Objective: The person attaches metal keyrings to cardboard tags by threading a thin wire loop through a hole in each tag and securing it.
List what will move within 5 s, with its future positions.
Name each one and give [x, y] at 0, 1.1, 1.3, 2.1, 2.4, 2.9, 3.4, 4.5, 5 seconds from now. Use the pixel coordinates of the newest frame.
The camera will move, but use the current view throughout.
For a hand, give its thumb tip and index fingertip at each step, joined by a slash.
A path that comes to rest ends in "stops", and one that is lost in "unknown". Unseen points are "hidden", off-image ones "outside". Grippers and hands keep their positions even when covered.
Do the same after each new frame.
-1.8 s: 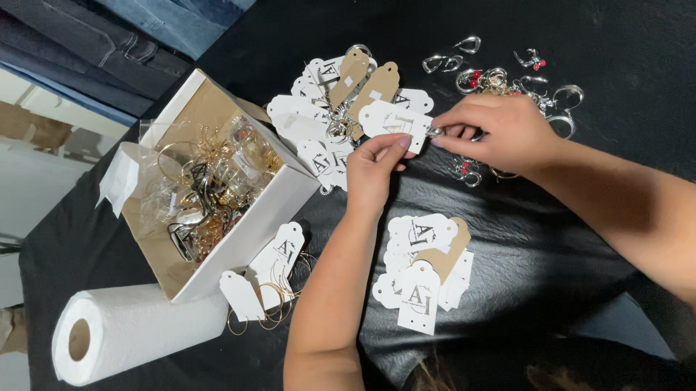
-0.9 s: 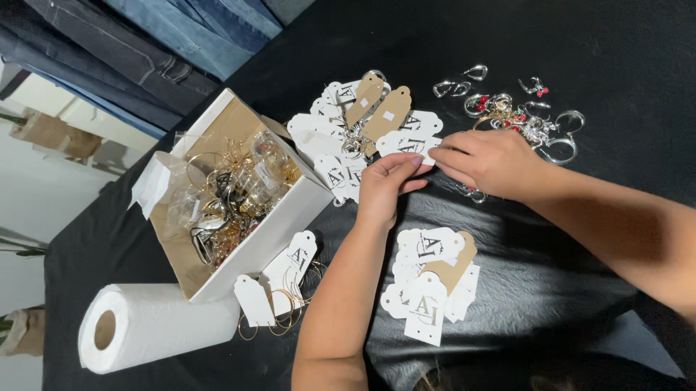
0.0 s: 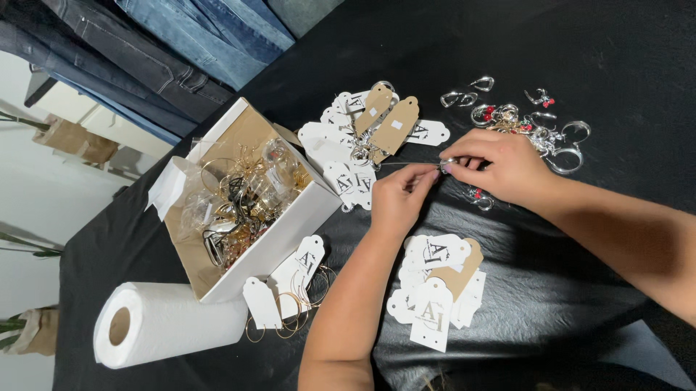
white logo tag with brown back: [411, 164] [419, 154] [415, 148] [330, 149] stops
white logo tag with brown back: [440, 252] [440, 252] [440, 252] [440, 252] [439, 249] [457, 182] [424, 148] [428, 143] [407, 138]
small silver teardrop loop: [468, 99] [468, 99] [468, 99] [468, 99] [468, 99] [468, 99] [465, 97] [442, 159] [430, 165]
left hand: [435, 173]/[435, 167] [433, 169]/[436, 169] [421, 160]/[430, 168] [400, 156]/[404, 147] [424, 185]/[434, 181] [451, 197]/[452, 194] [414, 165]/[421, 141] [433, 162]/[435, 163] [410, 154]/[411, 149]
right hand: [448, 165]/[443, 158] [444, 171]/[441, 158] [444, 170]/[438, 163] [448, 260]/[451, 245] [458, 261]/[442, 232] [454, 167]/[451, 151] [475, 106]/[467, 98] [449, 166]/[441, 154] [431, 171]/[432, 163]

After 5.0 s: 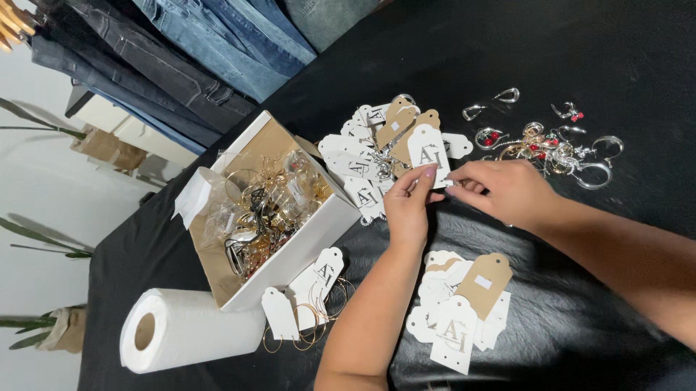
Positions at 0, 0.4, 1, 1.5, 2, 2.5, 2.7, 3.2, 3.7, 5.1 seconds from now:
white logo tag with brown back: [428, 154] [428, 155] [429, 158] [430, 162] [423, 167] [426, 172] [429, 176] [424, 173] [420, 169] [432, 171]
small silver teardrop loop: [451, 181] [454, 185] [458, 185] [464, 162] [452, 177] [455, 183] [459, 191] [455, 188] hidden [454, 182]
left hand: [431, 169]/[431, 165] [431, 170]/[432, 167] [429, 171]/[432, 168] [434, 174]/[439, 174] [445, 180]/[444, 175] [446, 182]/[448, 183] [450, 190]/[447, 194] [445, 187]/[451, 187] [429, 172]/[429, 184] [447, 183]/[445, 174]
right hand: [452, 187]/[453, 179] [449, 186]/[459, 186] [451, 187]/[462, 185] [466, 160]/[464, 158] [462, 176]/[457, 168] [463, 183]/[458, 178] [462, 188]/[457, 187] [460, 182]/[455, 182] [457, 185]/[455, 175] [456, 175]/[448, 172]

